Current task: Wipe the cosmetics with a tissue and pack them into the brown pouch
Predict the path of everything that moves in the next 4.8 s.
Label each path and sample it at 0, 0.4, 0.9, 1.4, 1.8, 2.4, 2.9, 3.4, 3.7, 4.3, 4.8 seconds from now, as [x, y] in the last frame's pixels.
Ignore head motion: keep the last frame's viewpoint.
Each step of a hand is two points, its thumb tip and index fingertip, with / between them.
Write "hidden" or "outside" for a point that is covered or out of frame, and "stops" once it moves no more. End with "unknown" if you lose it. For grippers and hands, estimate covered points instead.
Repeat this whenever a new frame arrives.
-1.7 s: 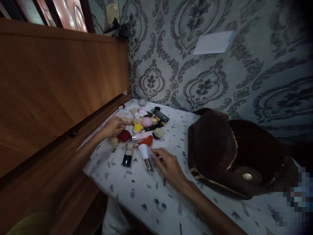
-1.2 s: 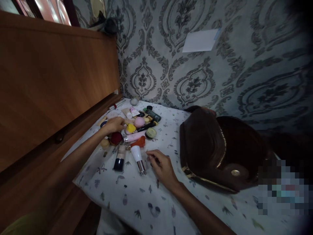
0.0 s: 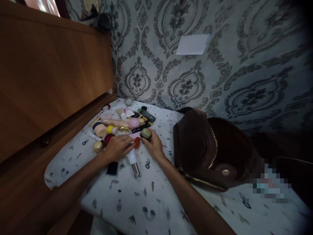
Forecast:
square gold compact with glitter lid: hidden hidden hidden hidden hidden hidden hidden hidden hidden [140, 112] [154, 134]
left hand: [133, 143]/[130, 145] [133, 147]/[133, 146] [133, 147]/[131, 146] [133, 148]/[131, 147] [133, 152]/[130, 153] [132, 153]/[130, 152] [133, 152]/[130, 152] [131, 153]/[129, 154] [133, 152]/[130, 154] [126, 158]/[122, 156] [117, 163]/[119, 158]
right hand: [143, 138]/[146, 129] [145, 137]/[148, 130] [143, 130]/[145, 124] [132, 123]/[132, 117] [131, 124]/[131, 120] [120, 126]/[115, 121] [124, 123]/[123, 121] [138, 114]/[138, 112] [134, 119]/[136, 113] [139, 112]/[141, 113] [161, 131]/[149, 133]

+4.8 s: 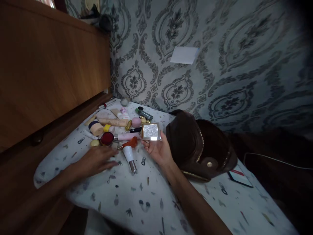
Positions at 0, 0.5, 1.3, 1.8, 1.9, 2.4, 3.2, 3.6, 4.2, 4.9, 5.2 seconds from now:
white tissue: hidden [143, 141] [148, 144] [144, 138] [144, 137] [145, 145] [140, 136] [148, 141] [139, 134] [141, 134] [142, 134]
square gold compact with glitter lid: [151, 132] [151, 144] [155, 142] [153, 144] [152, 144] [151, 145] [146, 143] [155, 143] [148, 141] [146, 140] [145, 140]
left hand: [117, 160]/[118, 154] [143, 123]/[141, 126] [146, 135]/[147, 134] [142, 129]/[143, 132] [142, 129]/[143, 132] [148, 133]/[150, 134] [143, 129]/[142, 131] [154, 140]/[155, 131] [144, 130]/[142, 135] [142, 134]/[146, 129] [143, 134]/[146, 132]
right hand: [158, 130]/[146, 131] [157, 138]/[145, 140] [160, 137]/[149, 140] [159, 138]/[147, 143] [159, 138]/[147, 142] [150, 149]/[147, 139] [145, 152]/[146, 137] [148, 147]/[155, 134] [154, 143]/[151, 140] stops

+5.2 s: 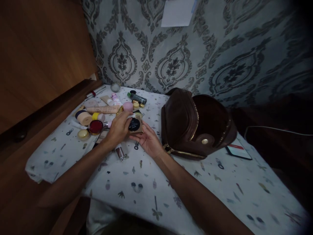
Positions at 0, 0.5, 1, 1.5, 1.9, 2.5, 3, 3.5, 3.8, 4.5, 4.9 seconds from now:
white tissue: [130, 117] [137, 123] [145, 129] [136, 124] [128, 120] [138, 124] [135, 127] [129, 125] [131, 123] [143, 125] [144, 127]
square gold compact with glitter lid: [134, 124] [136, 126] [137, 120] [142, 121] [140, 122] [144, 124] [142, 128] [138, 129] [142, 126] [145, 127] [153, 125]
left hand: [131, 118]/[134, 116] [134, 120]/[139, 118] [142, 132]/[147, 132] [138, 123]/[144, 121] [132, 116]/[135, 111] [139, 121]/[144, 113] [138, 119]/[143, 113] [132, 115]/[134, 118] [130, 114]/[135, 117] [140, 126]/[148, 119] [145, 130]/[149, 119]
right hand: [141, 125]/[140, 120] [140, 125]/[139, 120] [146, 121]/[145, 120] [146, 123]/[146, 120] [145, 123]/[147, 124] [146, 123]/[148, 119] [145, 124]/[141, 121] [140, 132]/[136, 124] [148, 126]/[143, 121] [147, 123]/[144, 121] [156, 117]/[148, 118]

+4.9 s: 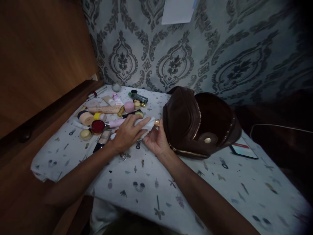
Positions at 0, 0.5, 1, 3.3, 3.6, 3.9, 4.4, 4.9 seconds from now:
white tissue: [145, 127] [133, 124] [131, 123] [141, 127] [135, 128] [145, 145] [121, 148] [146, 113]
square gold compact with glitter lid: [154, 124] [142, 122] [137, 122] [160, 121] [157, 122] [157, 121] [156, 122] [155, 124]
left hand: [146, 130]/[150, 119] [131, 113]/[136, 112] [130, 111]/[133, 114] [151, 117]/[147, 120] [140, 123]/[141, 121] [145, 139]/[145, 139] [118, 149]/[125, 146] [148, 110]/[150, 109]
right hand: [157, 117]/[149, 117] [147, 119]/[134, 127] [145, 121]/[129, 135] [169, 129]/[164, 114] [165, 128]/[163, 117] [164, 128]/[164, 118] [162, 128]/[163, 119] [161, 129]/[162, 120]

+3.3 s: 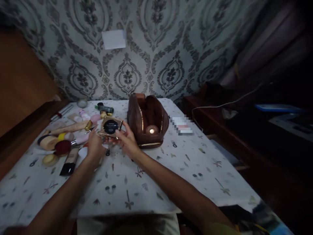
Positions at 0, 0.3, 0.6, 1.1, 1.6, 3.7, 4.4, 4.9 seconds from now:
white tissue: [99, 136] [98, 138] [107, 149] [88, 160] [101, 123] [103, 143] [100, 129] [106, 139]
left hand: [105, 125]/[104, 128] [100, 133]/[103, 130] [105, 144]/[108, 145] [85, 162]/[93, 157] [100, 120]/[105, 118] [103, 126]/[104, 127] [101, 124]/[102, 122] [102, 127]/[107, 126]
right hand: [115, 131]/[117, 120] [114, 131]/[117, 122] [114, 131]/[118, 123] [114, 132]/[118, 124] [113, 133]/[118, 124] [110, 135]/[116, 123] [103, 146]/[111, 124] [117, 135]/[120, 119]

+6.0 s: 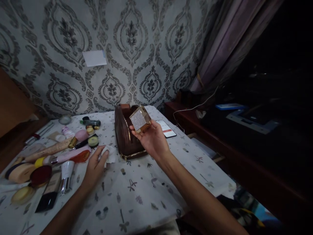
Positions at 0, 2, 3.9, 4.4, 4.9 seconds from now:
white tissue: [109, 155] [125, 142] [125, 144] stops
left hand: [110, 151]/[110, 148] [119, 141]/[126, 132] stops
right hand: [149, 118]/[142, 118] [127, 116]/[130, 117] unknown

